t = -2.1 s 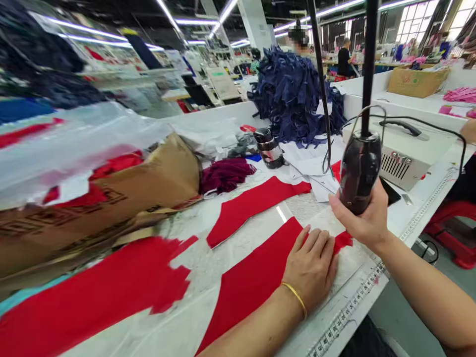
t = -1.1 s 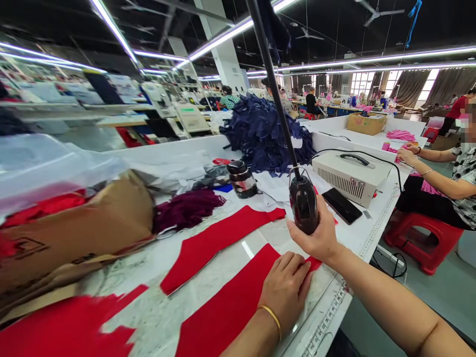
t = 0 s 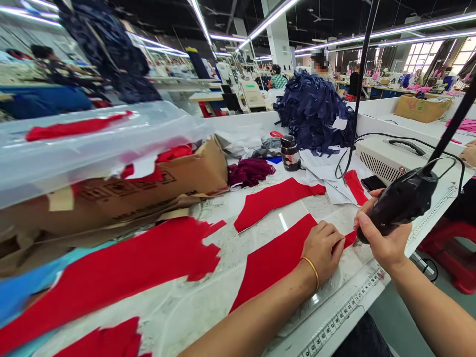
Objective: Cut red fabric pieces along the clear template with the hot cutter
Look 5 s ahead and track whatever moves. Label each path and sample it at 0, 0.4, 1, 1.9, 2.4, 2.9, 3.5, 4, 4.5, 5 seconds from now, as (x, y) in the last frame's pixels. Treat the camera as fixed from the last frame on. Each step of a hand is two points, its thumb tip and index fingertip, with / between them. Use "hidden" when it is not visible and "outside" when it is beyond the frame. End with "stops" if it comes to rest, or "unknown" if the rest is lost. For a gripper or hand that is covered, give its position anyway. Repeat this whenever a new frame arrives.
black handheld hot cutter: (398, 203) (388, 192) (385, 192) (381, 197) (374, 194) (374, 192) (374, 192) (373, 199) (374, 197) (385, 184)
right hand: (357, 213)/(367, 210) (350, 200)/(365, 194) (351, 201)/(367, 199) (345, 207)/(360, 201) (344, 205)/(358, 200) (344, 204)/(358, 198) (343, 205)/(358, 200) (343, 212)/(356, 202) (345, 211)/(359, 201) (353, 197)/(369, 197)

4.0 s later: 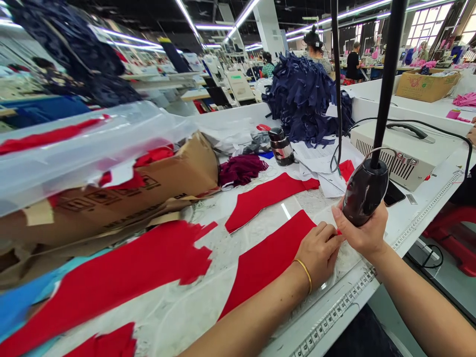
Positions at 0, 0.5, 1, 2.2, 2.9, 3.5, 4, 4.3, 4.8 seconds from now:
black handheld hot cutter: (364, 192) (365, 190) (378, 175) (375, 170) (376, 172) (377, 170) (381, 169) (375, 171) (381, 171)
left hand: (339, 241)/(344, 244) (338, 242)/(345, 244) (336, 242)/(346, 243) (356, 265)/(353, 241) (353, 265)/(352, 235) stops
right hand: (331, 209)/(346, 197) (333, 208)/(349, 196) (341, 192)/(360, 191) (344, 189)/(360, 184) stops

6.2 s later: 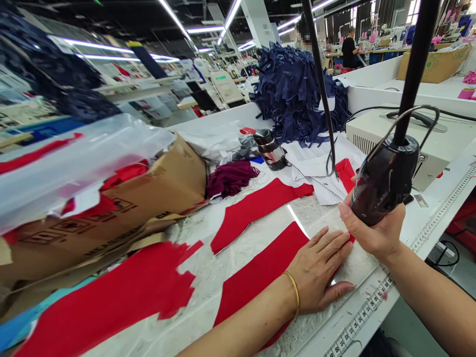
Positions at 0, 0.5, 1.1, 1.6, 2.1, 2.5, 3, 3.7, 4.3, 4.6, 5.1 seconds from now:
black handheld hot cutter: (384, 180) (392, 178) (379, 187) (387, 195) (319, 214) (297, 211) (235, 217) (160, 249) (162, 250) (165, 249) (158, 261)
left hand: (355, 289)/(354, 245) (354, 289)/(354, 246) (357, 290)/(355, 246) (299, 308)/(300, 262) (305, 342)/(289, 282) (302, 346)/(288, 279) (300, 348)/(287, 278) (310, 356)/(289, 280) outside/(287, 283) stops
right hand: (339, 205)/(353, 197) (340, 202)/(356, 196) (337, 208)/(354, 201) (337, 220)/(362, 211) (280, 250)/(307, 232) (255, 240)/(284, 222) (184, 246)/(223, 221) (105, 289)/(141, 256) (113, 280)/(138, 258) (113, 285)/(143, 258) (106, 296)/(140, 266)

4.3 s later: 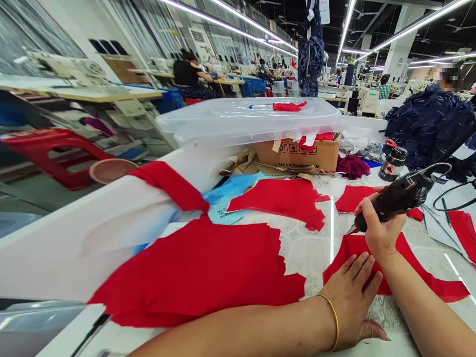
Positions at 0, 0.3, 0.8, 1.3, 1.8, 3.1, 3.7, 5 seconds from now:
black handheld hot cutter: (396, 199) (394, 199) (399, 204) (399, 222) (397, 222) (393, 220) (412, 209) (464, 205)
left hand: (395, 343)/(380, 270) (394, 344)/(379, 271) (394, 344)/(379, 271) (394, 344)/(381, 276) (390, 343)/(383, 274) (392, 341)/(386, 281) (389, 345)/(383, 278) (381, 320)/(375, 266)
right hand: (362, 197)/(368, 193) (360, 199)/(365, 194) (364, 203)/(372, 198) (357, 220)/(369, 210) (353, 223)/(366, 211) (350, 225)/(361, 216) (373, 207)/(383, 201) (425, 197)/(438, 194)

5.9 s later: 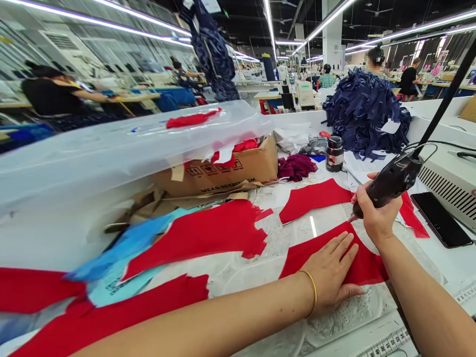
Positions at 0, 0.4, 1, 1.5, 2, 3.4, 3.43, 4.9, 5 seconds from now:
black handheld hot cutter: (390, 183) (390, 185) (386, 183) (382, 185) (391, 186) (381, 190) (381, 190) (359, 198) (358, 197)
left hand: (369, 294)/(357, 247) (374, 286)/(359, 240) (371, 279)/(357, 237) (372, 280)/(358, 237) (357, 306)/(347, 250) (344, 325)/(336, 265) stops
right hand: (356, 186)/(367, 181) (355, 186)/(366, 186) (354, 187)/(367, 183) (353, 185)/(364, 183) (355, 188)/(366, 181) (344, 193)/(356, 185) (343, 194)/(355, 186) (323, 202)/(335, 193) (322, 203)/(333, 197)

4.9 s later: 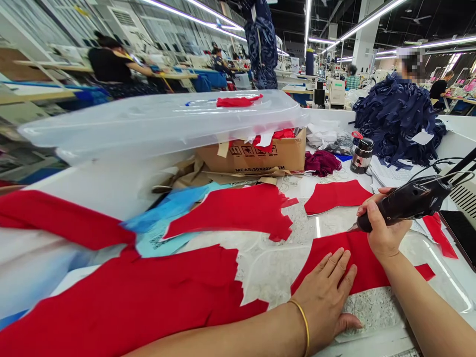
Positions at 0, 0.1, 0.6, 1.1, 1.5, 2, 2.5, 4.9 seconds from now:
black handheld hot cutter: (407, 201) (404, 200) (399, 200) (389, 199) (386, 199) (378, 203) (383, 204) (355, 239)
left hand: (366, 323)/(356, 268) (366, 323)/(355, 268) (365, 330)/(355, 267) (367, 332)/(357, 266) (366, 333)/(357, 267) (370, 331)/(357, 265) (369, 331)/(357, 266) (383, 324)/(375, 266)
right hand: (367, 200)/(377, 193) (364, 200)/(373, 197) (358, 201)/(371, 193) (351, 200)/(366, 191) (349, 199)/(360, 197) (340, 204)/(351, 196) (342, 205)/(355, 198) (307, 249)/(318, 228)

